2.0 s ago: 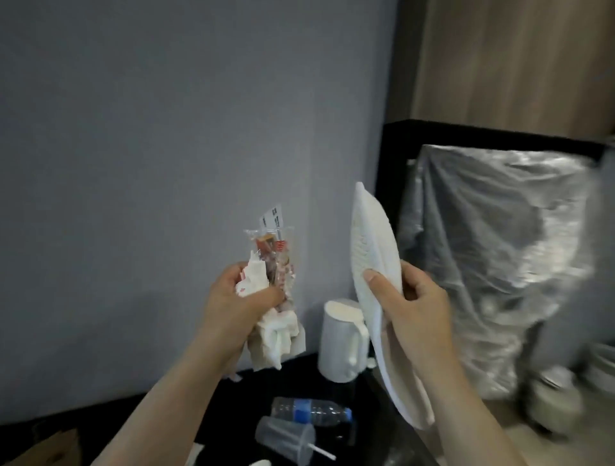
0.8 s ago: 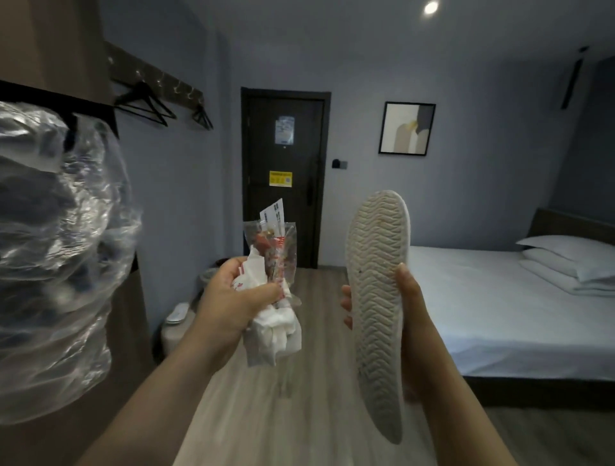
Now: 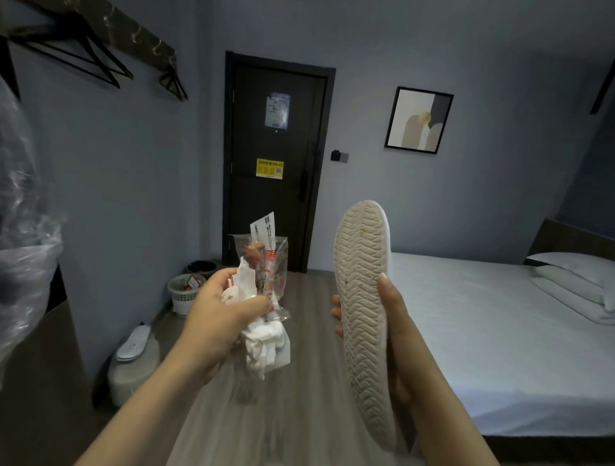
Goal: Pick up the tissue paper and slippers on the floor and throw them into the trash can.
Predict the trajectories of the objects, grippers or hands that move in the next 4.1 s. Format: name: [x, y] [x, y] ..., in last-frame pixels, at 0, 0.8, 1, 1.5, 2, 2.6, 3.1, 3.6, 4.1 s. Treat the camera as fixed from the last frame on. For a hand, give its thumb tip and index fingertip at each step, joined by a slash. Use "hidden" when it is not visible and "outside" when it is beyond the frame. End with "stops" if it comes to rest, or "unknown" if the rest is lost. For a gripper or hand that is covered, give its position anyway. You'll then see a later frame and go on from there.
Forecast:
bunch of tissues and plastic wrappers: [261, 296] [241, 206] [223, 200] [196, 195] [201, 191] [184, 203] [180, 220] [185, 249] [186, 268]
white disposable slipper: [364, 317] [280, 195] [258, 189] [230, 184] [232, 183] [210, 197] [203, 219] [204, 248] [205, 260]
left hand: [272, 308]/[264, 281] [244, 210]/[240, 204] [226, 203]/[223, 199] [198, 197]/[195, 196] [203, 194]/[199, 193] [184, 208]/[180, 207] [180, 227]/[176, 228] [186, 256]/[182, 259] [188, 272]/[179, 277]
right hand: [377, 290]/[348, 283] [285, 192]/[281, 198] [263, 187]/[261, 194] [235, 185]/[234, 187] [232, 180]/[231, 185] [208, 192]/[209, 201] [200, 213]/[200, 221] [198, 243]/[199, 247] [199, 254]/[201, 259]

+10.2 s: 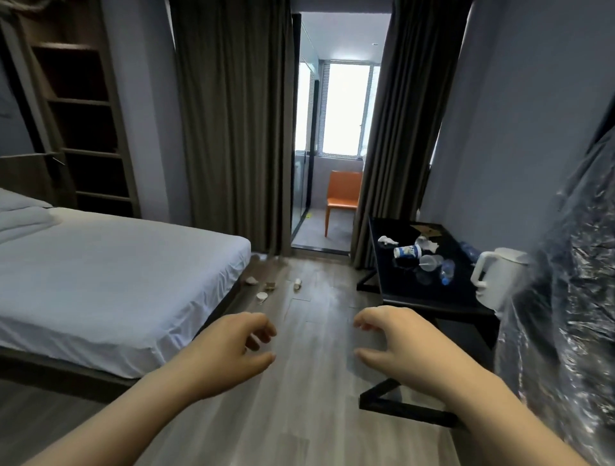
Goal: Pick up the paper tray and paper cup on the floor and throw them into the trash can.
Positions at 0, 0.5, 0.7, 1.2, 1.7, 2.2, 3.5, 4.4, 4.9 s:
left hand: [277, 355]/[279, 341] [261, 268]/[262, 261] [270, 253]/[272, 249] [278, 232]/[278, 229] [276, 219]/[276, 219] [286, 212]/[285, 212] [275, 246]/[273, 247] [267, 295]/[261, 298] [263, 298]/[262, 299]
right hand: [351, 346]/[346, 318] [305, 264]/[305, 254] [308, 252]/[308, 244] [308, 228]/[307, 224] [299, 217]/[299, 215] [306, 210]/[305, 210] [288, 237]/[288, 238] [276, 284]/[272, 283] [278, 283]/[274, 282]

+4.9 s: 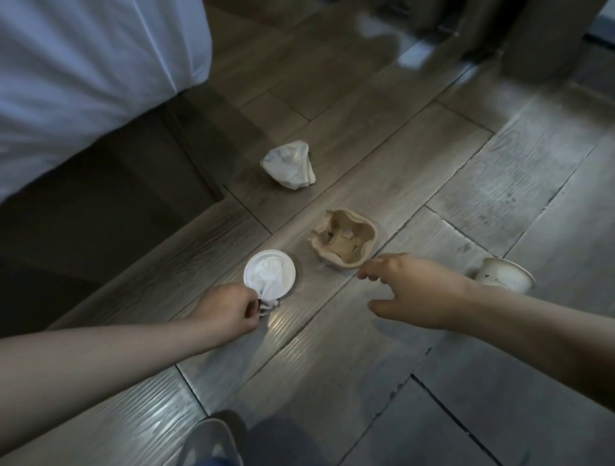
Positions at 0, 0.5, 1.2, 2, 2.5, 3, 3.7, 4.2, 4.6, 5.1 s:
round white cup lid: [269, 275] [270, 275] [279, 275] [294, 173] [300, 194] [290, 246] [303, 210] [337, 222] [355, 208] hidden
crumpled white tissue: [289, 164] [289, 164] [289, 164] [300, 161] [296, 177] [295, 227] [307, 189] [342, 194] [355, 185] [351, 190]
brown paper cup tray: [343, 237] [343, 237] [343, 237] [343, 237] [343, 237] [343, 237] [343, 237] [367, 221] stops
white paper cup with red band: [504, 277] [504, 277] [504, 277] [504, 277] [504, 277] [486, 285] [483, 287] [483, 287] [480, 284] [477, 284]
left hand: [258, 312]/[250, 315] [265, 316]/[254, 313] [294, 300]/[292, 247] [300, 191]/[299, 150] [303, 208]/[302, 186] [297, 259]/[289, 242] [331, 228]/[304, 194] [359, 246]/[345, 201] [377, 234]/[361, 188] [392, 242]/[362, 189]
right hand: [361, 298]/[349, 266] [373, 301]/[360, 269] [378, 295]/[368, 266] [364, 268]/[360, 235] [393, 267]/[395, 225] [463, 290]/[489, 255] [459, 302]/[499, 251] [458, 302]/[500, 251] [459, 301]/[496, 250] [457, 300]/[492, 248]

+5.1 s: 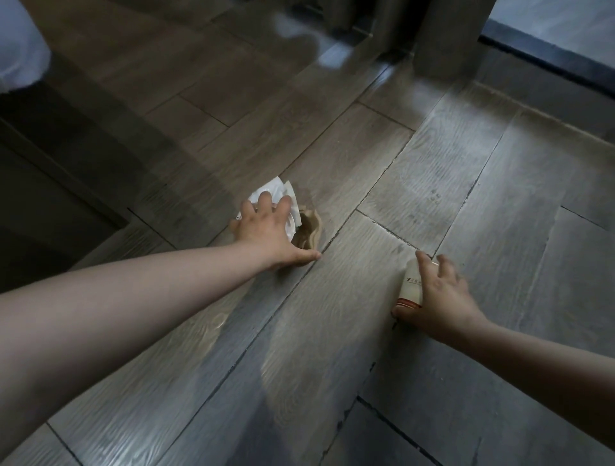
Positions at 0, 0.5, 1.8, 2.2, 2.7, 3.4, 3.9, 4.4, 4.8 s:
crumpled white tissue: [277, 202] [289, 206] [306, 221] hidden hidden hidden hidden hidden hidden
brown paper cup tray: [304, 233] [305, 228] [315, 281] [487, 42] hidden hidden hidden hidden hidden
white paper cup with red band: [413, 286] [414, 283] [426, 277] hidden hidden hidden hidden hidden hidden
left hand: [323, 256]/[288, 200] [316, 252]/[291, 206] [332, 293]/[304, 226] unknown
right hand: [394, 308]/[421, 249] [392, 306]/[416, 250] [396, 291]/[430, 241] unknown

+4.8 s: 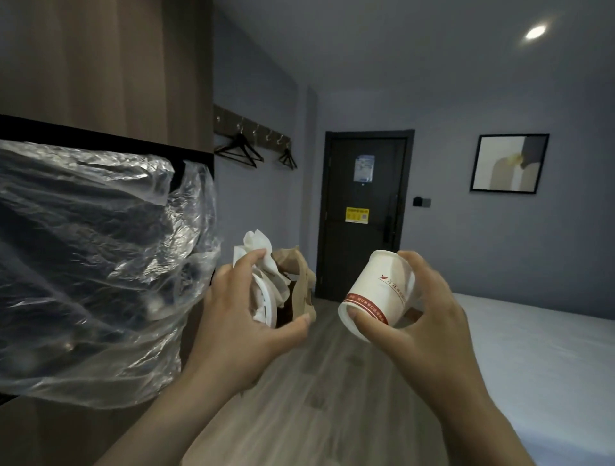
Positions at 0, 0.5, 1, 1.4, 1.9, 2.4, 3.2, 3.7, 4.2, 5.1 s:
round white cup lid: [264, 301] [276, 239] [305, 221] [300, 220] [295, 218] [302, 220] hidden hidden hidden [284, 300]
crumpled white tissue: [263, 263] [275, 222] [305, 210] [300, 211] [295, 212] [301, 215] [289, 238] [289, 252] [285, 273] [280, 297]
brown paper cup tray: [293, 285] [290, 232] [314, 218] [307, 217] [301, 216] [307, 219] [293, 240] [293, 253] [288, 273] [287, 299]
white paper cup with red band: [378, 294] [337, 236] [347, 219] [336, 220] [323, 218] [326, 219] [311, 234] [309, 244] [302, 262] [297, 288]
left hand: [311, 326]/[272, 246] [298, 248]/[279, 215] [318, 228]/[306, 205] [310, 224]/[300, 207] [303, 220]/[295, 210] [309, 222]/[302, 215] [296, 241]/[289, 239] [296, 251]/[288, 254] [291, 273]/[284, 274] [289, 298]/[282, 300]
right hand: [351, 319]/[394, 251] [322, 249]/[348, 217] [338, 227]/[355, 206] [328, 225]/[341, 210] [318, 223]/[326, 211] [322, 221]/[328, 213] [308, 235]/[312, 231] [307, 245]/[309, 243] [300, 263]/[301, 262] [294, 288]/[296, 288]

